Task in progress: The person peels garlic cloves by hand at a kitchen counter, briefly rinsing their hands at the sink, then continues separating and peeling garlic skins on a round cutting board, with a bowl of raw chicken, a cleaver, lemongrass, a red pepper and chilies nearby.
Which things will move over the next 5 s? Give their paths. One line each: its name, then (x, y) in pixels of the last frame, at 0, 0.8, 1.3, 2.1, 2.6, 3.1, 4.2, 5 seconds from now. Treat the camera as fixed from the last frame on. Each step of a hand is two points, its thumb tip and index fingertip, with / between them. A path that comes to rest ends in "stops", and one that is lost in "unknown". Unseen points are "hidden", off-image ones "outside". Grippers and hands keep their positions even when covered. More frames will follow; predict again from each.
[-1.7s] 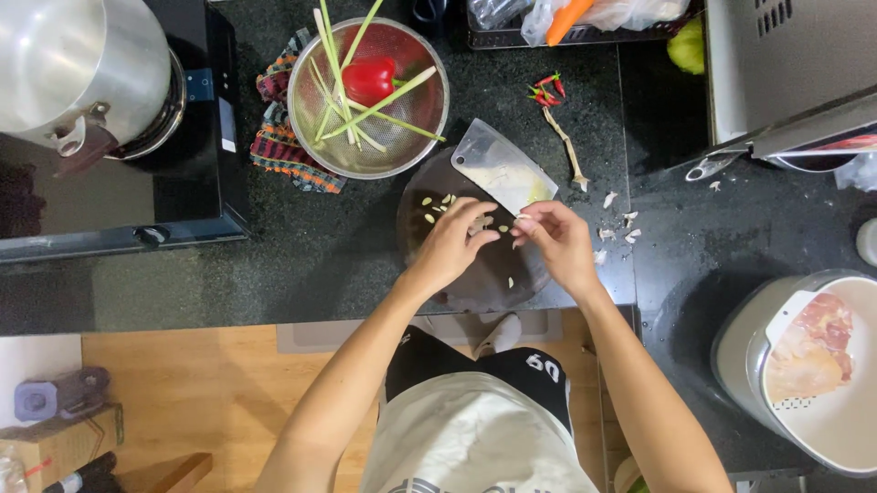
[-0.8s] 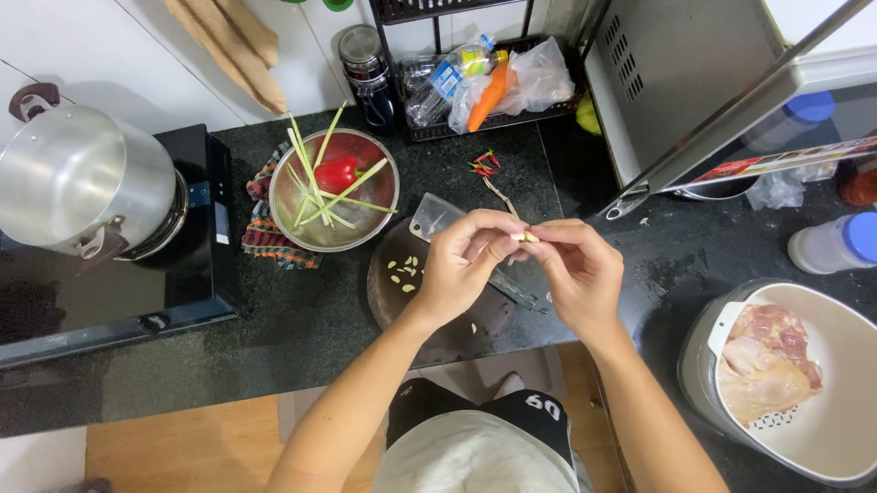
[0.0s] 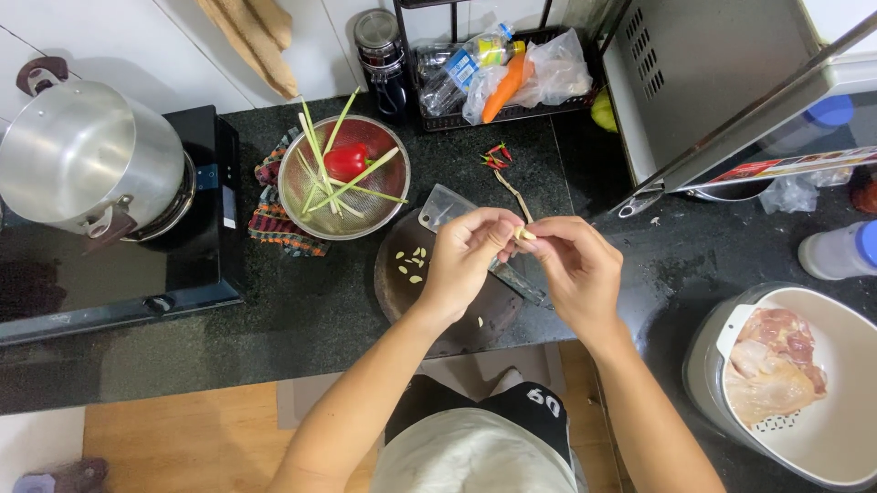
pale garlic clove: (525, 234) (524, 230) (529, 215) (534, 224) (537, 237) hidden hidden (524, 226)
left hand: (510, 225)/(520, 228) (509, 227)/(517, 221) (517, 215)/(524, 207) (524, 227)/(523, 207) (535, 250)/(525, 229) (514, 239)/(524, 224) (528, 243)/(535, 217) (518, 235)/(520, 217)
right hand: (532, 239)/(535, 227) (530, 244)/(533, 228) (542, 224)/(538, 207) (544, 235)/(543, 216) (547, 241)/(548, 227) (550, 242)/(540, 224) (541, 239)/(541, 222) (542, 233)/(531, 219)

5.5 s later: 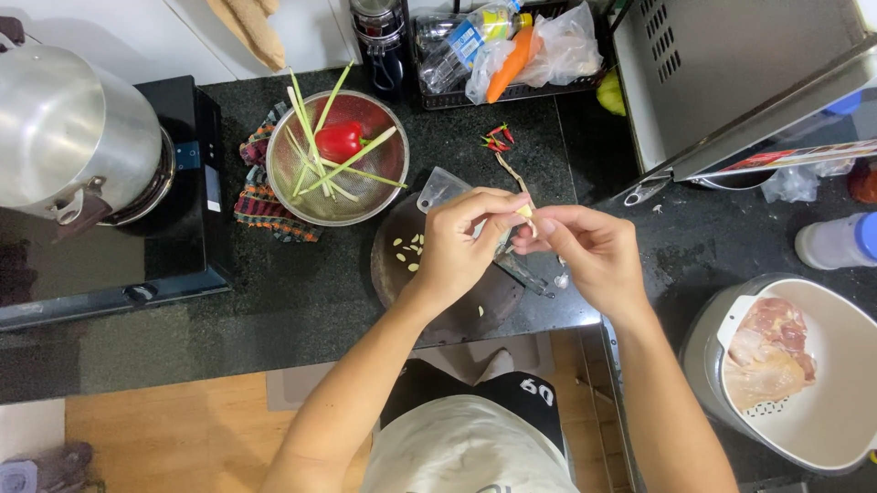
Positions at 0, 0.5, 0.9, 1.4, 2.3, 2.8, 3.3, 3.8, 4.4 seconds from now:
pale garlic clove: (525, 211) (534, 198) (511, 189) hidden hidden hidden hidden hidden hidden
left hand: (516, 214)/(523, 202) (531, 213)/(532, 184) (498, 184)/(513, 184) (496, 207)/(508, 214) (498, 203)/(501, 212) (495, 201)/(490, 215) (494, 197)/(499, 210) (499, 202)/(492, 213) (505, 202)/(493, 212)
right hand: (546, 222)/(530, 214) (546, 211)/(540, 206) (540, 211)/(538, 208) (537, 200)/(528, 195) (517, 202)/(512, 203) (512, 208)/(508, 200) (525, 202)/(514, 203) (519, 211)/(507, 205) (520, 212)/(510, 208)

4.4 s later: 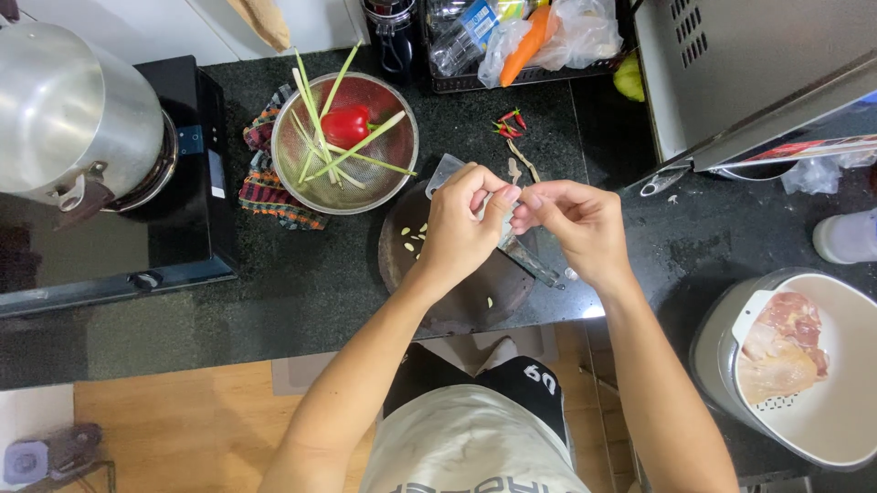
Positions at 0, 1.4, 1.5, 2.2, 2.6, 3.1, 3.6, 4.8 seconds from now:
left hand: (516, 189)/(502, 199) (482, 191)/(490, 200) (472, 199)/(477, 207) (431, 249)/(441, 225) (530, 241)/(537, 231) (576, 232)/(598, 218) (526, 203)/(535, 201) (427, 241)/(434, 238)
right hand: (530, 199)/(520, 195) (520, 201)/(517, 201) (517, 204)/(514, 205) (496, 238)/(493, 243) (545, 245)/(536, 243) (599, 243)/(605, 225) (601, 240)/(604, 209) (475, 253)/(473, 239)

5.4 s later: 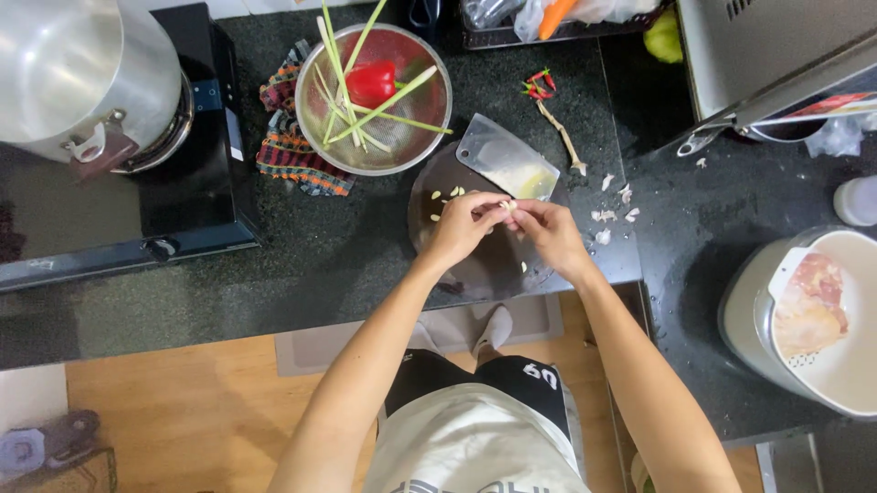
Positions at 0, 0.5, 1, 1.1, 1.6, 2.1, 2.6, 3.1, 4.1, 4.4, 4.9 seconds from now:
garlic bulb piece with papery skin: (508, 207) (508, 214) (508, 215) (508, 218) (484, 232) hidden hidden hidden hidden hidden hidden
slender garlic clove: hidden hidden hidden hidden (494, 209) (517, 201) (560, 197) (572, 196) (594, 188) (599, 190) (602, 192)
left hand: (504, 210)/(508, 199) (502, 206)/(504, 204) (500, 214)/(507, 207) (498, 212)/(506, 207) (488, 206)/(491, 206) (511, 198)/(512, 196) (554, 192)/(560, 184) (560, 195)/(564, 192) (575, 197)/(572, 192) (583, 207)/(578, 202) (589, 201)/(599, 184)
right hand: (515, 213)/(506, 207) (521, 202)/(510, 212) (512, 198)/(508, 212) (514, 197)/(508, 210) (503, 217)/(502, 213) (531, 208)/(521, 204) (576, 212)/(567, 200) (582, 209)/(579, 194) (623, 210)/(609, 197) (617, 203)/(602, 189) (615, 200)/(606, 189)

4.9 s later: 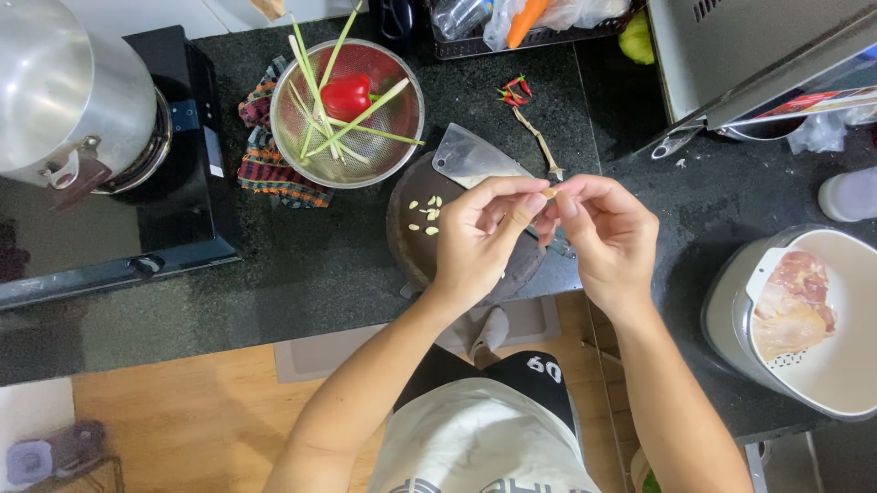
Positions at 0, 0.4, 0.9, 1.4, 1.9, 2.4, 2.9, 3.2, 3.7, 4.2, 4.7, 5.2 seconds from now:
slender garlic clove: (550, 193) (538, 191) (539, 197) (542, 202) (541, 200) (546, 177) (534, 174) (529, 168) (531, 173) (525, 174) (536, 165) (537, 164)
left hand: (536, 203)/(545, 186) (528, 198)/(528, 181) (522, 194)/(530, 185) (521, 197)/(530, 186) (521, 198)/(531, 184) (532, 180)/(539, 163) (515, 164)/(530, 160) (516, 165)/(525, 159) (520, 170)/(531, 164) (515, 165)/(527, 164) (526, 171)/(529, 153) (535, 171)/(541, 151)
right hand: (564, 201)/(556, 190) (556, 206)/(549, 194) (560, 201)/(561, 169) (561, 202)/(578, 151) (552, 204)/(587, 179) (559, 188)/(608, 166) (554, 189)/(591, 164) (546, 189)/(552, 162) (545, 185)/(534, 168) (544, 183)/(526, 176) (544, 177)/(536, 171) (555, 176)/(549, 169)

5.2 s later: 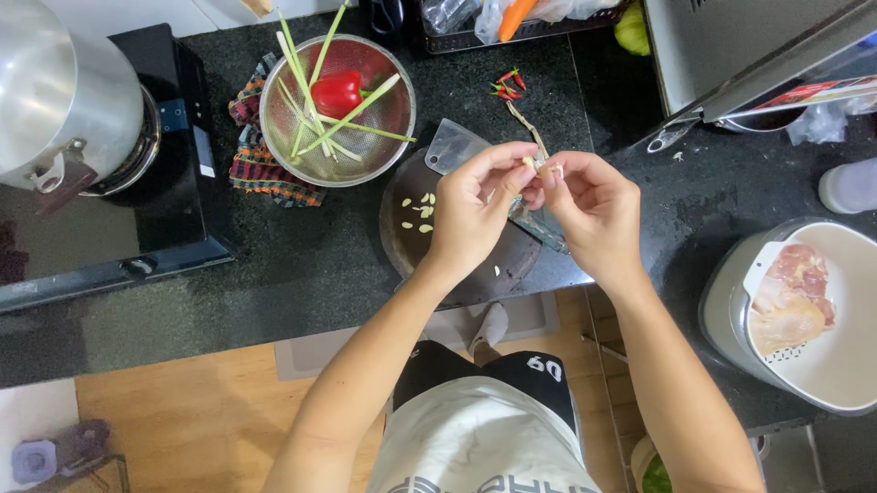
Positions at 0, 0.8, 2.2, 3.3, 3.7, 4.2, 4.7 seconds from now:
slender garlic clove: (529, 163) (549, 188) hidden hidden hidden hidden hidden
plump garlic clove: hidden (480, 214) hidden (480, 222) (480, 211) (510, 192) (522, 199)
left hand: (527, 170)/(533, 149) (551, 194)/(554, 183) (433, 206)/(435, 201) (435, 215)/(439, 205) (475, 219)/(481, 198) (495, 194)/(498, 184) (503, 214)/(510, 194)
right hand: (548, 174)/(541, 168) (593, 200)/(597, 199) (476, 219)/(480, 215) (479, 230)/(479, 215) (488, 214)/(484, 211) (514, 203)/(505, 201) (531, 200)/(519, 210)

